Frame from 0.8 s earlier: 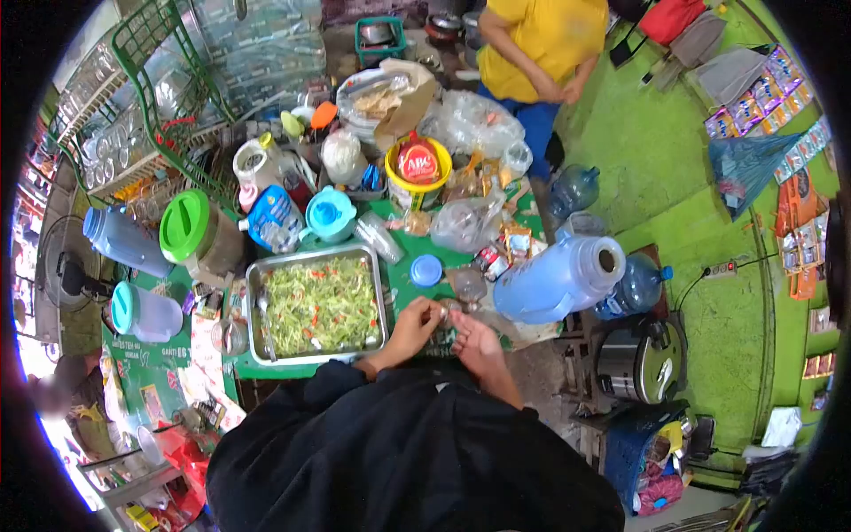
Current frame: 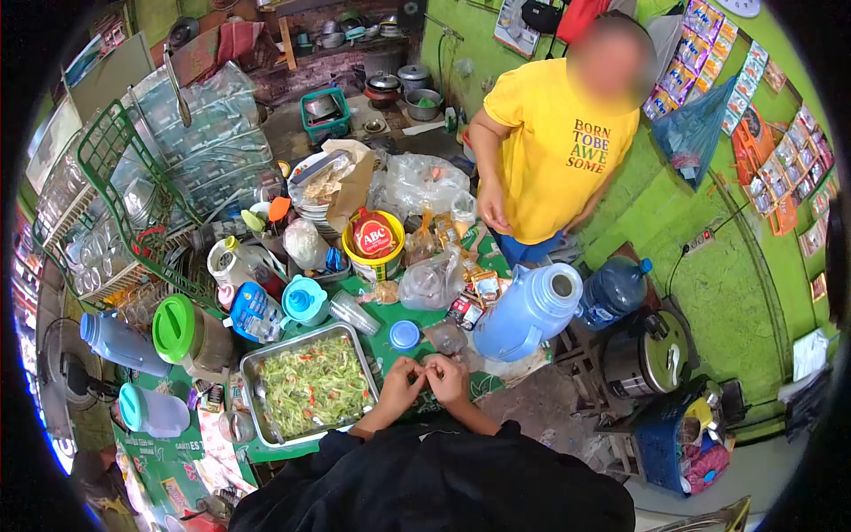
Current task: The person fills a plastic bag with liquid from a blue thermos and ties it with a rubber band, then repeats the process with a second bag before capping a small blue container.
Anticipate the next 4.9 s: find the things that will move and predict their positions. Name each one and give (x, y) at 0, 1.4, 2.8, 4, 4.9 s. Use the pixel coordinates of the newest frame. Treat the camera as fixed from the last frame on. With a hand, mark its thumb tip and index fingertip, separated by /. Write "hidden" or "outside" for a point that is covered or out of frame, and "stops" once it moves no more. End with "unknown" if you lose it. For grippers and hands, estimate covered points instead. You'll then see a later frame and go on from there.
small plastic bag of brown drink: (424, 376) (429, 377) (405, 357) (418, 347) (418, 347)
clear plastic packet with yellow and pink print: hidden hidden hidden (184, 462) (406, 406)
left hand: (424, 377)/(422, 370) (427, 380)/(418, 372) (357, 418)/(352, 409) (185, 478)/(187, 479) (377, 406)/(378, 400)
right hand: (428, 368)/(430, 365) (429, 378)/(434, 369) (426, 361)/(426, 358) (374, 421)/(372, 416) (417, 414)/(418, 410)

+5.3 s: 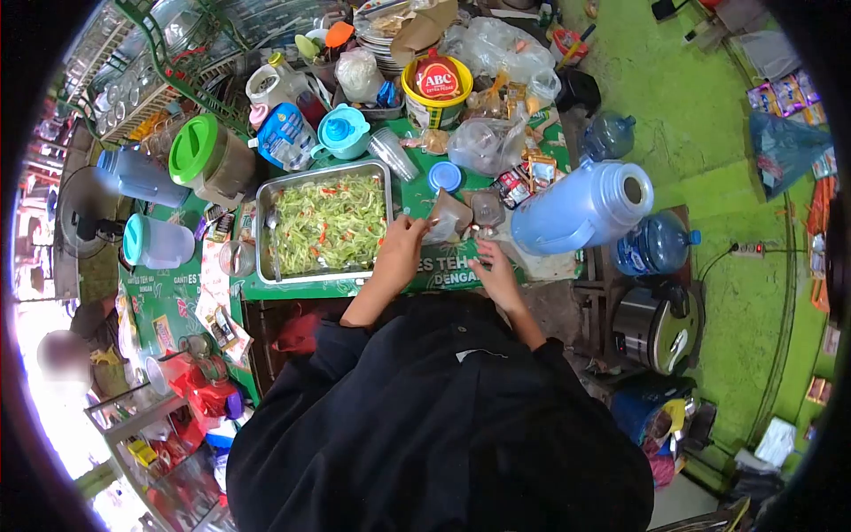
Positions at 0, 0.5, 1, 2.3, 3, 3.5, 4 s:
large blue thermos: (580, 209) (580, 209) (580, 209) (575, 259) (576, 256) (581, 250) (582, 242)
round blue thermos cap: (444, 177) (444, 177) (444, 177) (444, 177) (441, 165) (638, 212) (637, 230)
left hand: (424, 234)/(424, 226) (432, 217)/(431, 203) (238, 242)/(237, 238) (279, 180)/(278, 177) (447, 180)/(432, 150) (634, 250)/(653, 188) (632, 268)/(621, 200)
right hand: (470, 259)/(477, 244) (498, 260)/(499, 250) (598, 268)/(585, 240) (601, 295)/(573, 317) (582, 298)/(561, 319) (581, 273)/(569, 302) (560, 283)/(554, 300)

